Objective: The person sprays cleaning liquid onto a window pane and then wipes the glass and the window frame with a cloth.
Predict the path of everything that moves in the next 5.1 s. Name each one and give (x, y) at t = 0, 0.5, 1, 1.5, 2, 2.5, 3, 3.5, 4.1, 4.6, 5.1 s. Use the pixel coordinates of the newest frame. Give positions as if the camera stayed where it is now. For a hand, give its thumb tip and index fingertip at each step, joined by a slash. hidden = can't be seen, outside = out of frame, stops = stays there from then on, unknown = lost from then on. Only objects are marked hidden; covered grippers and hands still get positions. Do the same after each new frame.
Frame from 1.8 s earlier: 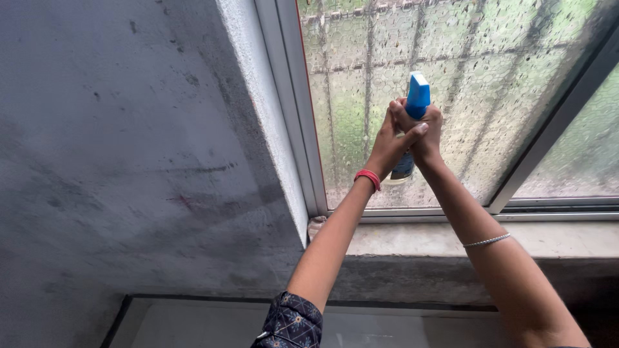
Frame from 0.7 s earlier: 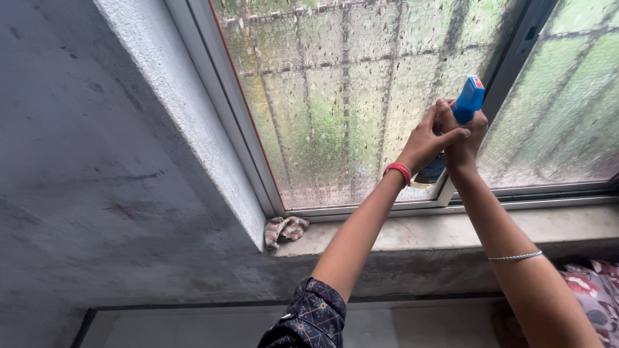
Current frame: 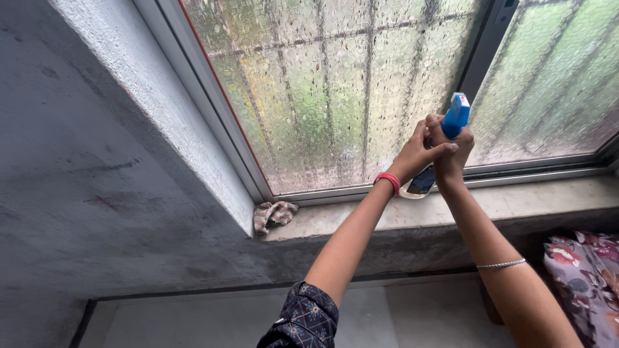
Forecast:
spray bottle with blue nozzle: (437, 150) (401, 155) (353, 158) (302, 172) (300, 183) (337, 189) (393, 191) (371, 84) outside outside outside
left hand: (454, 149)/(439, 118) (414, 151)/(400, 122) (362, 151)/(347, 127) (306, 166)/(293, 144) (301, 176)/(290, 158) (343, 182)/(331, 162) (404, 187)/(386, 160) (381, 81)/(334, 39) outside unknown
right hand: (431, 116)/(431, 124) (389, 124)/(392, 130) (335, 132)/(342, 137) (277, 154)/(287, 156) (273, 169)/(284, 170) (316, 168)/(324, 171) (378, 167)/(383, 171) (345, 56)/(355, 39) unknown

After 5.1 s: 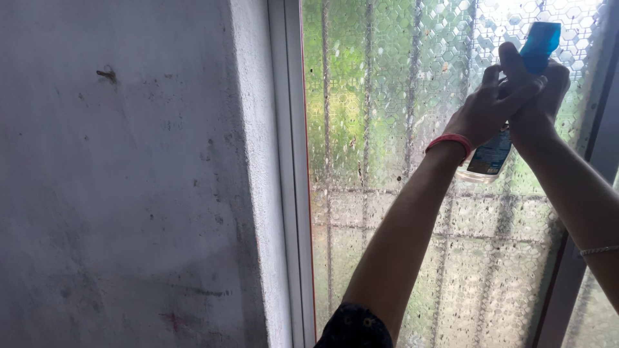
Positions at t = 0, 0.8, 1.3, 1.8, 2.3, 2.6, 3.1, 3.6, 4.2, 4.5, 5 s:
spray bottle with blue nozzle: (509, 106) (380, 183) (319, 218) (341, 242) (381, 254) (422, 254) (522, 252) outside outside outside outside
left hand: (535, 90)/(504, 69) (388, 168)/(369, 154) (321, 200)/(310, 192) (348, 227)/(334, 218) (389, 246)/(372, 217) (433, 245)/(416, 214) (543, 243)/(506, 206) outside outside outside outside
right hand: (512, 59)/(526, 61) (360, 144)/(371, 159) (298, 184)/(310, 199) (324, 207)/(336, 226) (364, 221)/(370, 226) (406, 218)/(412, 227) (507, 207)/(516, 222) outside outside outside outside

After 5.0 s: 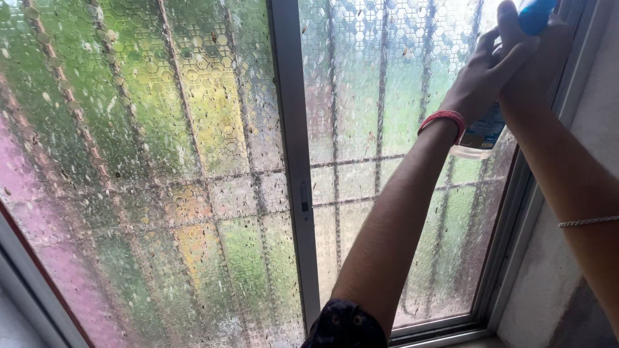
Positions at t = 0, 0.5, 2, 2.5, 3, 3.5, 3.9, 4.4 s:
spray bottle with blue nozzle: (503, 77) (482, 145) (366, 238) (389, 254) (418, 263) (424, 296) (380, 309) outside
left hand: (535, 45)/(506, 23) (503, 122)/(476, 106) (354, 233)/(357, 226) (390, 245)/(363, 218) (430, 249)/(408, 226) (432, 279)/(412, 257) (389, 301)/(360, 274) (355, 339)/(332, 314)
right hand: (510, 18)/(509, 44) (481, 94)/(485, 117) (357, 213)/(368, 208) (380, 237)/(379, 226) (411, 244)/(410, 235) (415, 273)/(413, 263) (370, 296)/(372, 284) (337, 338)/(342, 330)

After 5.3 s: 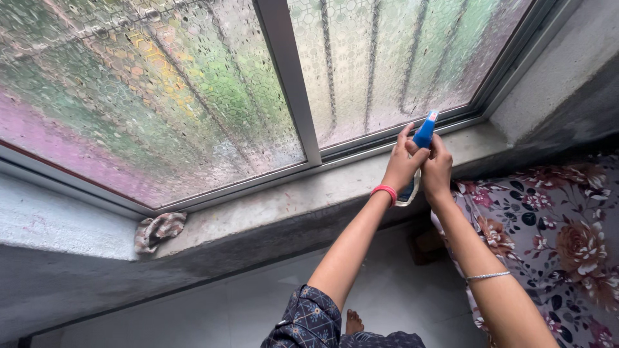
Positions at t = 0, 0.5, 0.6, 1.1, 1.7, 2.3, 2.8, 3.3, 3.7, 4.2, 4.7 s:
spray bottle with blue nozzle: (417, 162) (382, 175) (368, 177) (283, 188) (227, 199) (254, 186) (284, 176) (336, 163) (344, 161) (349, 164) (349, 164)
left hand: (428, 152)/(410, 123) (391, 165)/(375, 143) (375, 166)/(361, 145) (294, 187)/(276, 174) (236, 207)/(226, 194) (261, 198)/(253, 184) (291, 186)/(289, 173) (337, 174)/(334, 164) (347, 172)/(341, 159) (324, 183)/(321, 172) (206, 232)/(198, 223)
right hand: (409, 143)/(416, 136) (373, 162)/(378, 151) (359, 164)/(362, 153) (277, 192)/(274, 168) (222, 205)/(218, 181) (246, 192)/(251, 175) (276, 181)/(281, 163) (329, 166)/(336, 147) (339, 162)/(346, 145) (327, 180)/(336, 170) (218, 225)/(214, 216)

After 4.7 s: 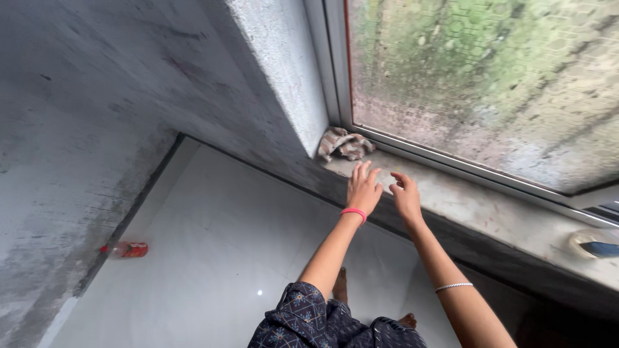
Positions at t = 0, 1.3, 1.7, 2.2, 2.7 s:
checked brown and white cloth: (344, 145) (489, 121) hidden hidden hidden
left hand: (380, 184)/(379, 170) (437, 128)/(457, 108) unknown
right hand: (393, 187)/(394, 174) (531, 110)/(523, 105) unknown

